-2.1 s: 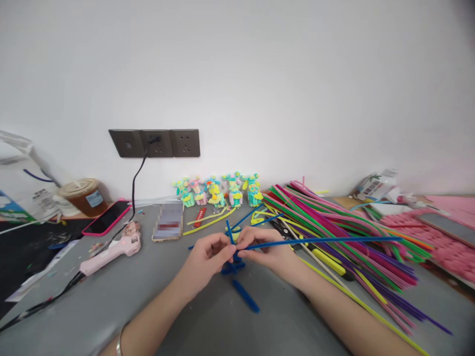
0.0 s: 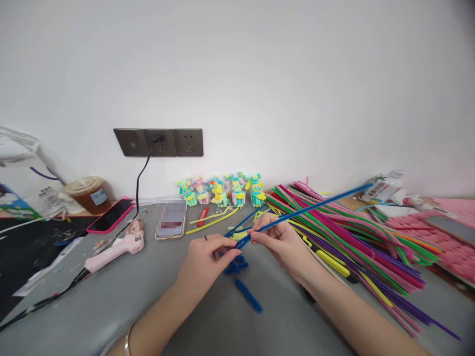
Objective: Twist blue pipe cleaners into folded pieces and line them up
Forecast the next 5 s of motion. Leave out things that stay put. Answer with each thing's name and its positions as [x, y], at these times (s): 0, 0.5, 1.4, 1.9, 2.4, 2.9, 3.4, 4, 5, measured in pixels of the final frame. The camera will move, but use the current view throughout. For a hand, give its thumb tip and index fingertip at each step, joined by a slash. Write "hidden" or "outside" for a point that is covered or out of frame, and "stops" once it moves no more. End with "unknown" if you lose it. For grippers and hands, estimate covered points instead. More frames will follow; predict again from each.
blue pipe cleaner: [273, 223] [273, 225] [257, 268] [272, 259] [270, 242] [266, 244] [258, 253] [252, 256] [254, 234]
left hand: [241, 251]/[239, 248] [237, 249]/[239, 249] [244, 247]/[244, 252] [242, 244]/[243, 248] [251, 252]/[249, 256] [249, 252]/[248, 257] [261, 290]/[253, 294] [256, 298]/[247, 304] [249, 259]/[246, 266]
right hand: [251, 233]/[259, 233] [251, 233]/[258, 233] [251, 257]/[248, 266] [251, 251]/[245, 253] [250, 253]/[247, 254] [254, 250]/[253, 254] [254, 276]/[252, 272] [248, 273]/[243, 264] [247, 240]/[249, 238]

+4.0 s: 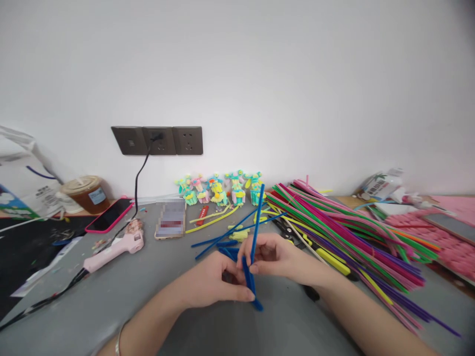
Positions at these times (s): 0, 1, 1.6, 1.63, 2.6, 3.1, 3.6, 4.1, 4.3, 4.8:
blue pipe cleaner: [252, 255] [254, 233] [261, 243] [261, 241] [252, 249] [246, 255] [245, 249] [254, 252] [256, 250] [253, 242]
left hand: [256, 297]/[247, 303] [250, 259]/[246, 265] [242, 241]/[238, 255] [241, 240]/[237, 253] [256, 274]/[251, 281] [261, 296]/[255, 302] [258, 278]/[253, 287] [260, 284]/[262, 295] [258, 285]/[261, 300] [255, 266]/[260, 275]
right hand: [249, 272]/[244, 263] [247, 239]/[250, 237] [246, 248]/[247, 252] [247, 248]/[248, 252] [248, 256]/[246, 256] [243, 275]/[244, 271] [238, 259]/[243, 255] [248, 257]/[252, 251] [248, 258]/[252, 253] [247, 245]/[249, 245]

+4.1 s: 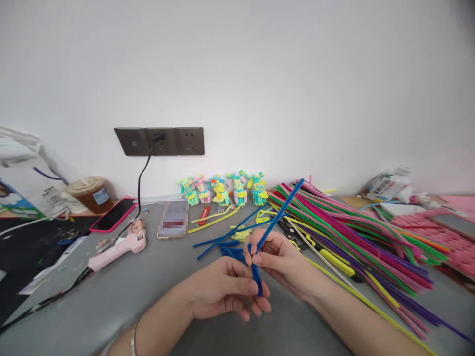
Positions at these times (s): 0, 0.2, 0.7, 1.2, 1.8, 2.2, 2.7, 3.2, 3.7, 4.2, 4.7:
blue pipe cleaner: [257, 252] [258, 251] [255, 242] [250, 238] [261, 234] [253, 262] [253, 260] [252, 258] [252, 256] [251, 261] [249, 254]
left hand: [263, 285]/[265, 296] [261, 286]/[263, 301] [258, 267]/[263, 275] [254, 255]/[250, 265] [245, 240]/[249, 249] [246, 245]/[243, 254] [247, 248]/[243, 257] [245, 243]/[245, 252] [244, 241]/[243, 249] [246, 243]/[243, 252] [253, 253]/[247, 264]
right hand: [251, 257]/[254, 252] [251, 258]/[255, 253] [249, 246]/[251, 245] [249, 240]/[250, 241] [262, 235]/[264, 236] [253, 261]/[247, 265] [251, 256]/[246, 260] [254, 256]/[245, 257] [251, 253]/[248, 258] [256, 258]/[249, 264] [254, 256]/[251, 257]

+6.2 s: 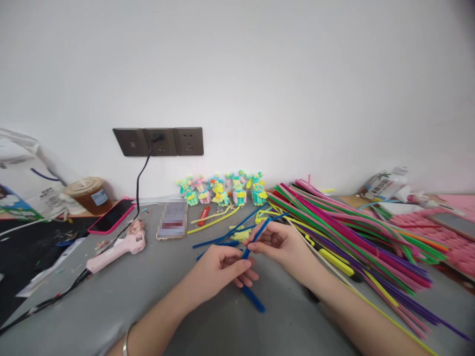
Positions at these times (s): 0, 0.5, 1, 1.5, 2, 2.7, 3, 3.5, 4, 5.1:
left hand: [254, 261]/[256, 271] [252, 256]/[257, 276] [243, 241]/[248, 249] [242, 242]/[240, 248] [242, 243]/[241, 245] [247, 258]/[244, 265] [254, 273]/[247, 276] [251, 254]/[254, 268] [254, 257]/[255, 273] [253, 261]/[251, 258]
right hand: [246, 247]/[250, 245] [246, 247]/[249, 245] [262, 254]/[253, 257] [251, 262]/[240, 260] [253, 257]/[246, 261] [245, 257]/[248, 259] [246, 255]/[247, 258] [246, 245]/[250, 243] [250, 243]/[251, 243] [249, 244]/[249, 248]

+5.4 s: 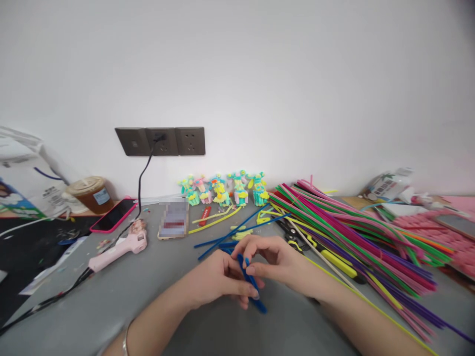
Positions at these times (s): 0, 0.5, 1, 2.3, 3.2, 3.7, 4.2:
blue pipe cleaner: [249, 275] [249, 259] [246, 250] [246, 239] [235, 246] [233, 247] [236, 250]
left hand: [263, 294]/[262, 294] [260, 269]/[248, 262] [247, 258]/[250, 270] [240, 239]/[238, 241] [245, 244]/[241, 245] [247, 244]/[238, 249] [248, 246]/[242, 250]
right hand: [245, 267]/[247, 267] [247, 247]/[250, 246] [248, 238]/[254, 238] [254, 246]/[250, 234] [248, 245]/[250, 244] [247, 246]/[248, 247] [251, 250]/[253, 251]

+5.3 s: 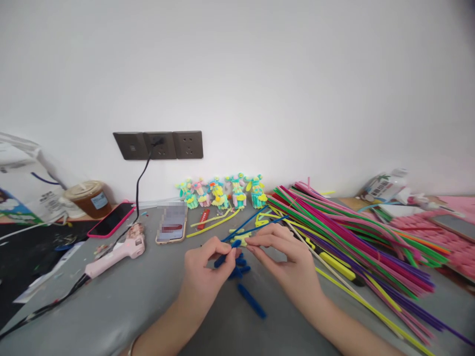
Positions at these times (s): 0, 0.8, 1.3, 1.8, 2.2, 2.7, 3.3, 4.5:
blue pipe cleaner: [226, 257] [232, 256] [232, 257] [233, 260] [233, 258] [238, 246] [242, 243] [243, 242]
left hand: [233, 250]/[233, 259] [238, 255]/[240, 262] [238, 256]/[239, 264] [239, 256]/[240, 266] [240, 257]/[238, 265] [241, 253]/[240, 246] [238, 250]/[237, 242] [239, 247]/[235, 243]

